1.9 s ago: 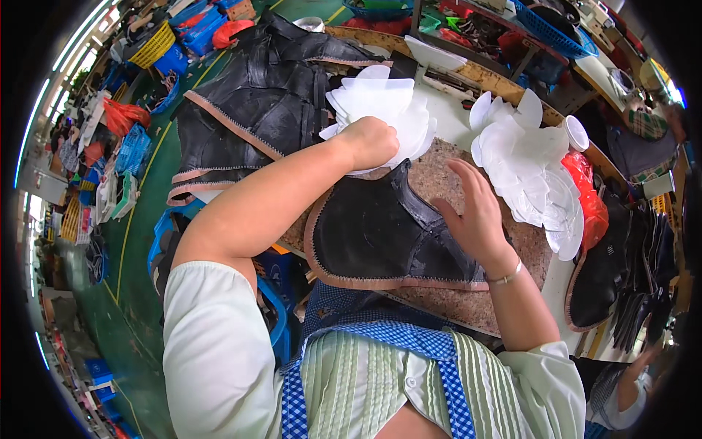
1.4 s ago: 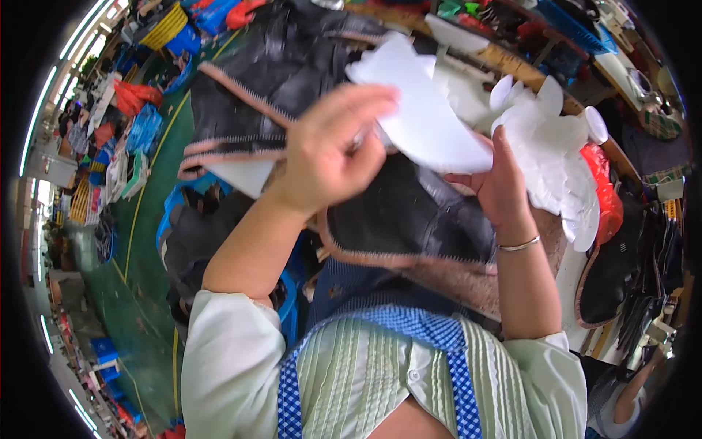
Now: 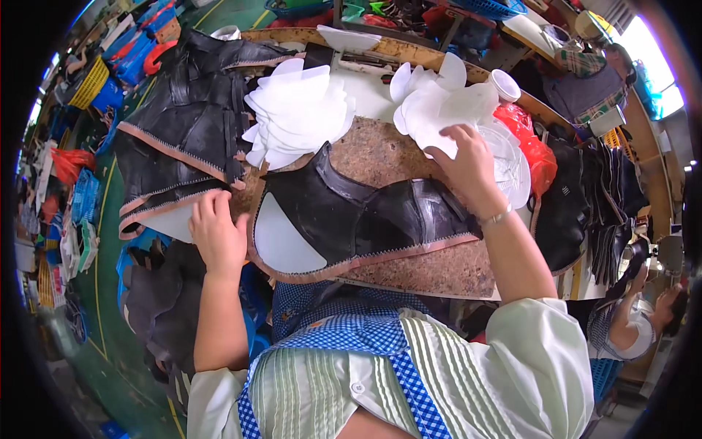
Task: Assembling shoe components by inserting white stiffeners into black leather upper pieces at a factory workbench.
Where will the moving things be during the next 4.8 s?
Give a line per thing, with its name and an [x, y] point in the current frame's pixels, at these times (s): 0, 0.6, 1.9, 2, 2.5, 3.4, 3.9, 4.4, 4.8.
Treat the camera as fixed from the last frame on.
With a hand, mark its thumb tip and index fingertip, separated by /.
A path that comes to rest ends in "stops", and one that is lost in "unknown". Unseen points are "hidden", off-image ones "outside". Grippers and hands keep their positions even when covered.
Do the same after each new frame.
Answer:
black leather shoe upper with pink trim: [356, 223] [356, 223] [356, 223] [356, 223] [356, 223] [315, 245] [318, 243] [331, 251] [330, 246]
white notched heel stiffener: [437, 119] [432, 114] [435, 204] [410, 227] [381, 262] [393, 256] [391, 267] [407, 281] [396, 273]
left hand: [250, 217]/[238, 199] [421, 174]/[414, 146] [355, 257]/[341, 241] [366, 242]/[355, 224] [358, 256]/[346, 244] [386, 264]/[383, 248] [377, 284]/[377, 277] [384, 292]/[388, 275] [395, 282]/[391, 270]
right hand: [421, 154]/[434, 143] [424, 139]/[434, 135] [478, 210]/[469, 198] [456, 219]/[444, 212] [414, 264]/[415, 255] [405, 274]/[413, 256] [403, 287]/[403, 279] [425, 248]/[428, 226] [430, 257]/[418, 239]

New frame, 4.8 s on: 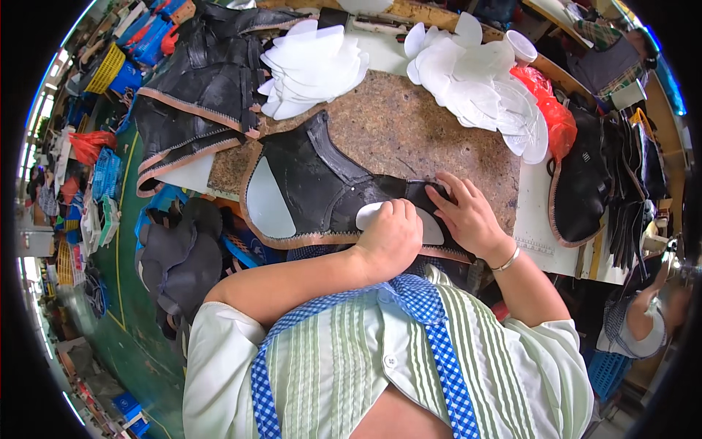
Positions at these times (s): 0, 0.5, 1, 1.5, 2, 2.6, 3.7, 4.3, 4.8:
black leather shoe upper with pink trim: [342, 194] [309, 131] [400, 218] [374, 267] [379, 166] [402, 144] [321, 374] [355, 285] [359, 279]
dark gray fabric lining piece: hidden hidden hidden hidden hidden [67, 269] [223, 1] [387, 163] [389, 155]
left hand: [406, 233]/[403, 221] [221, 133]/[256, 96] [368, 178]/[348, 135] [391, 209]/[378, 195] [220, 209]/[187, 185] [93, 251]/[82, 245] [253, 7]/outside [358, 204]/[380, 189] [353, 196]/[342, 199]
right hand: [445, 211]/[432, 190] [478, 198]/[442, 151] [419, 169]/[425, 150] [434, 175]/[427, 153] [466, 125]/[463, 116] [487, 116]/[486, 107] [397, 36]/outside [432, 169]/[450, 148] [444, 158]/[464, 157]

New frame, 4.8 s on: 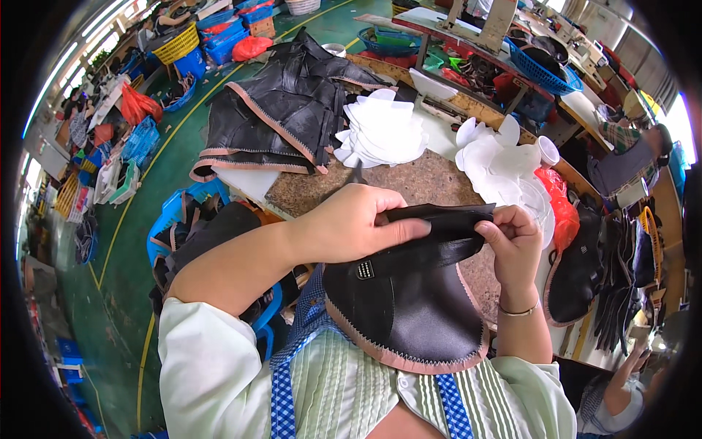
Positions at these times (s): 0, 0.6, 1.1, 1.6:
black leather shoe upper with pink trim: [408, 291] [406, 307] [388, 309] [333, 316]
dark gray fabric lining piece: [444, 213] [442, 238] [419, 235] [390, 224]
left hand: [419, 232]/[403, 235] [421, 262]/[412, 248] [352, 307]/[365, 264] [340, 296]/[343, 258]
right hand: [477, 224]/[490, 225] [463, 252]/[472, 225] [445, 256]/[439, 241] [402, 283]/[396, 263]

